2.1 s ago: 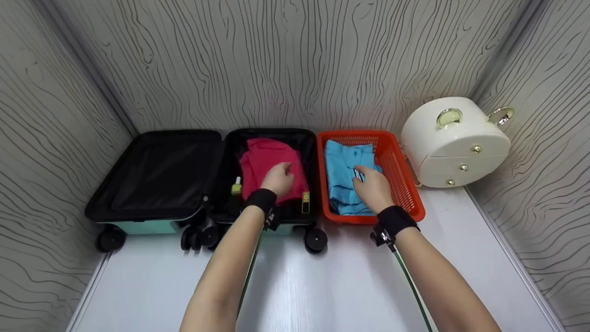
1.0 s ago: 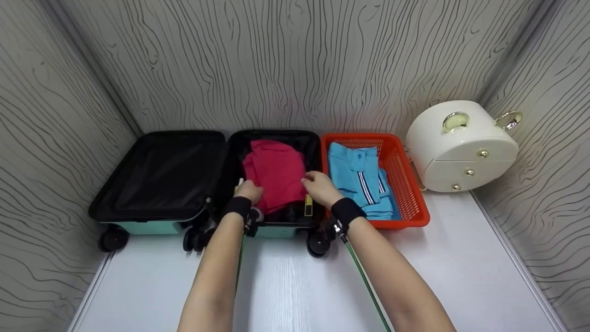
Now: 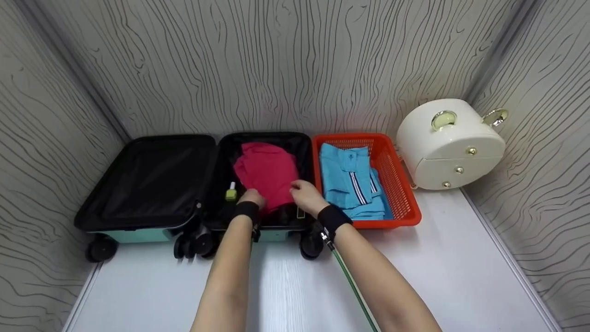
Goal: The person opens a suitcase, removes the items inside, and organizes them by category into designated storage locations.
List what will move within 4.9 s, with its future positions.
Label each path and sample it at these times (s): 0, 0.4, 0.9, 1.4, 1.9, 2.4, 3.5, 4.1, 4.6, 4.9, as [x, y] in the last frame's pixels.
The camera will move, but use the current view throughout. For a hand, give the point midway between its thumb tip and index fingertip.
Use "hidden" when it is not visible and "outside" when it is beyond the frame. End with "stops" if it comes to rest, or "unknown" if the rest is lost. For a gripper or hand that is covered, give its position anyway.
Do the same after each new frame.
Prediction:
red garment: [266, 173] [268, 172] [269, 172] [269, 172] [267, 177] [265, 179] [266, 185] [270, 190] [281, 171] [295, 155]
left hand: [269, 209] [266, 205] [267, 206] [260, 195] [259, 201] [255, 202] [255, 204] [264, 194] [273, 179] [287, 170]
right hand: [297, 193] [301, 193] [302, 196] [304, 192] [297, 196] [297, 197] [295, 195] [290, 197] [302, 174] [320, 159]

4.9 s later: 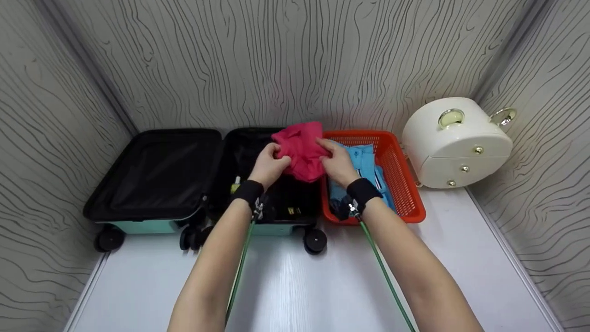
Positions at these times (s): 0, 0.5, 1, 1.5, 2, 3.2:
red garment: [301, 150] [345, 144] [354, 170] stops
left hand: [293, 165] [334, 165] [341, 189] [342, 196] [344, 196] [262, 188]
right hand: [326, 155] [373, 152] [387, 182] [375, 198] [371, 200] [414, 149]

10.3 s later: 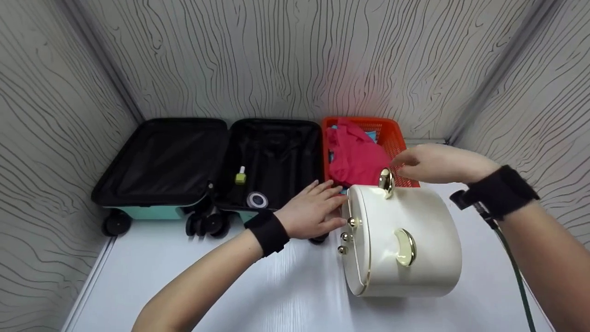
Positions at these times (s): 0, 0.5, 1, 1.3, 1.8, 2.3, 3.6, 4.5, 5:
cream top drawer with gold knob: [357, 231] [356, 229] [355, 228] [351, 228] [345, 228] [337, 229] stops
small round jar with blue label: [257, 200] [257, 200] [257, 200] [257, 200] [257, 200] [257, 200] [257, 200] [260, 200] [278, 178]
left hand: [353, 217] [358, 231] [357, 231] [352, 230] [342, 232] [324, 230] [264, 204] [261, 206] [279, 179]
right hand: [400, 182] [402, 222] [400, 221] [395, 217] stops

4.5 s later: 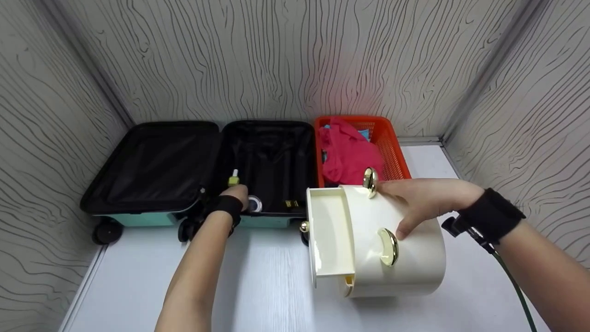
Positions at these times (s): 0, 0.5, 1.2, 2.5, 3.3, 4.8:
cream top drawer with gold knob: [329, 232] [329, 232] [329, 232] [329, 232] [334, 233] [350, 234]
small round jar with blue label: [253, 204] [269, 182] [329, 206] [334, 225] [334, 225] hidden
left hand: [254, 209] [272, 182] [336, 204] [323, 202] [322, 235] [342, 247]

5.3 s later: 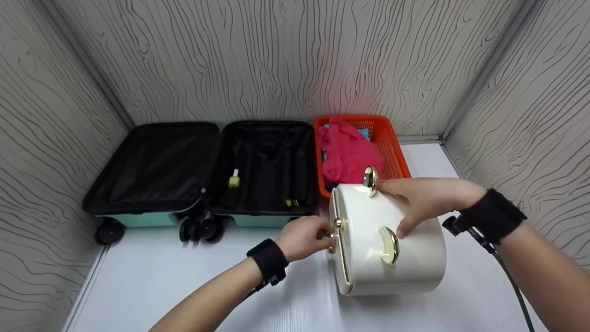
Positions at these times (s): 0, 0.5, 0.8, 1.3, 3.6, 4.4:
cream cosmetic case: [389, 240] [392, 239] [397, 239] [405, 239] stops
black and gold lipstick: [291, 203] [291, 203] [291, 203] [291, 203] hidden [336, 206]
right hand: [390, 216] [393, 217] [397, 218] [405, 217] [407, 217] [409, 215]

